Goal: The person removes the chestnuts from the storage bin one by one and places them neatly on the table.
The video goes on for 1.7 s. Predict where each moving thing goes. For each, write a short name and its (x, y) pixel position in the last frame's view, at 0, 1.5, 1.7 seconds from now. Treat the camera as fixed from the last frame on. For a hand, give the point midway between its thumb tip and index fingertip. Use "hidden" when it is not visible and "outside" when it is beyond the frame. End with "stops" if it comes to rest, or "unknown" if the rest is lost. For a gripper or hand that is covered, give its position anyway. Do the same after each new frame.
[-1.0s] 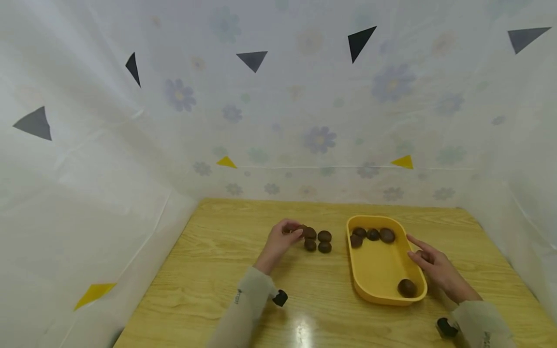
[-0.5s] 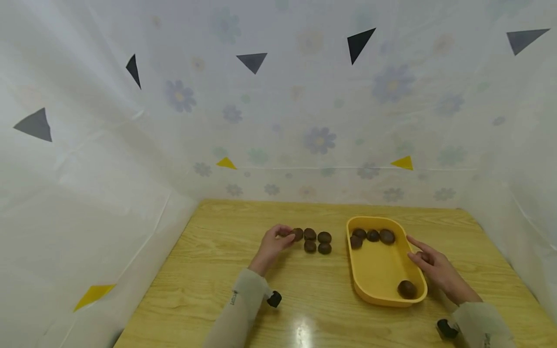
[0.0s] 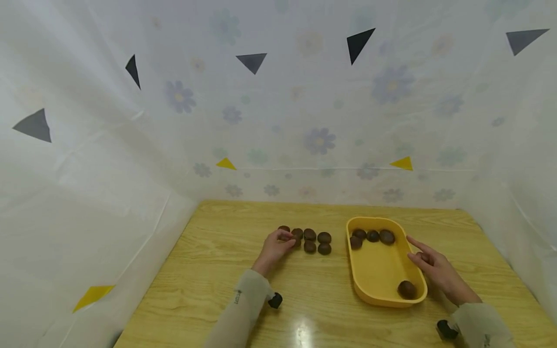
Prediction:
left hand: (297, 240) (320, 234) (338, 238)

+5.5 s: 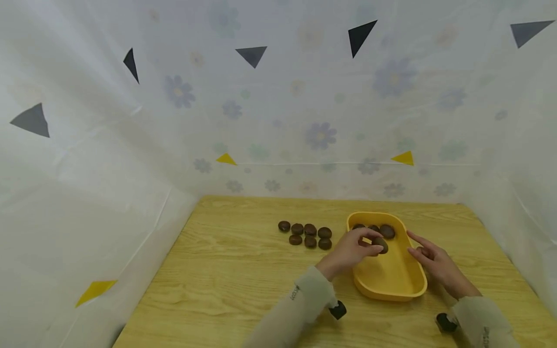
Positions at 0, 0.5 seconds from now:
brown chestnut: (379, 246) (351, 234)
left hand: (385, 244) (359, 232)

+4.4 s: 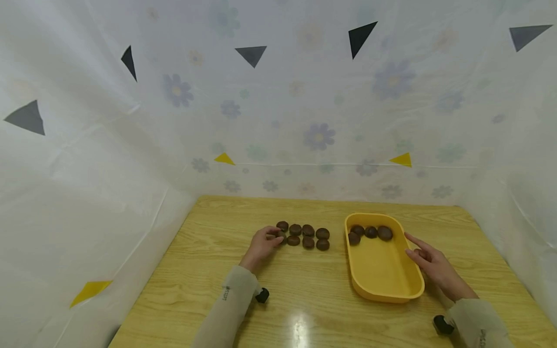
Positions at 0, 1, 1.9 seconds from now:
left hand: (284, 235) (279, 226) (332, 220)

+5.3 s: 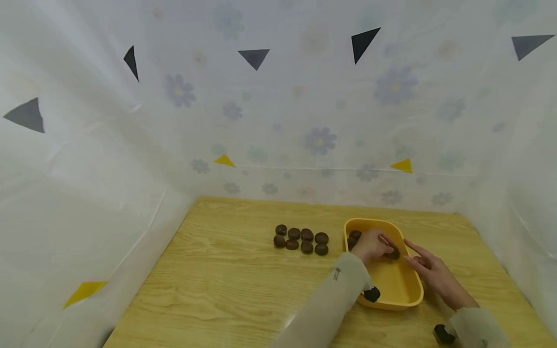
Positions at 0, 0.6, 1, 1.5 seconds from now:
brown chestnut: (393, 253) (398, 250) (389, 245) (374, 236)
left hand: (396, 250) (400, 247) (392, 242) (378, 232)

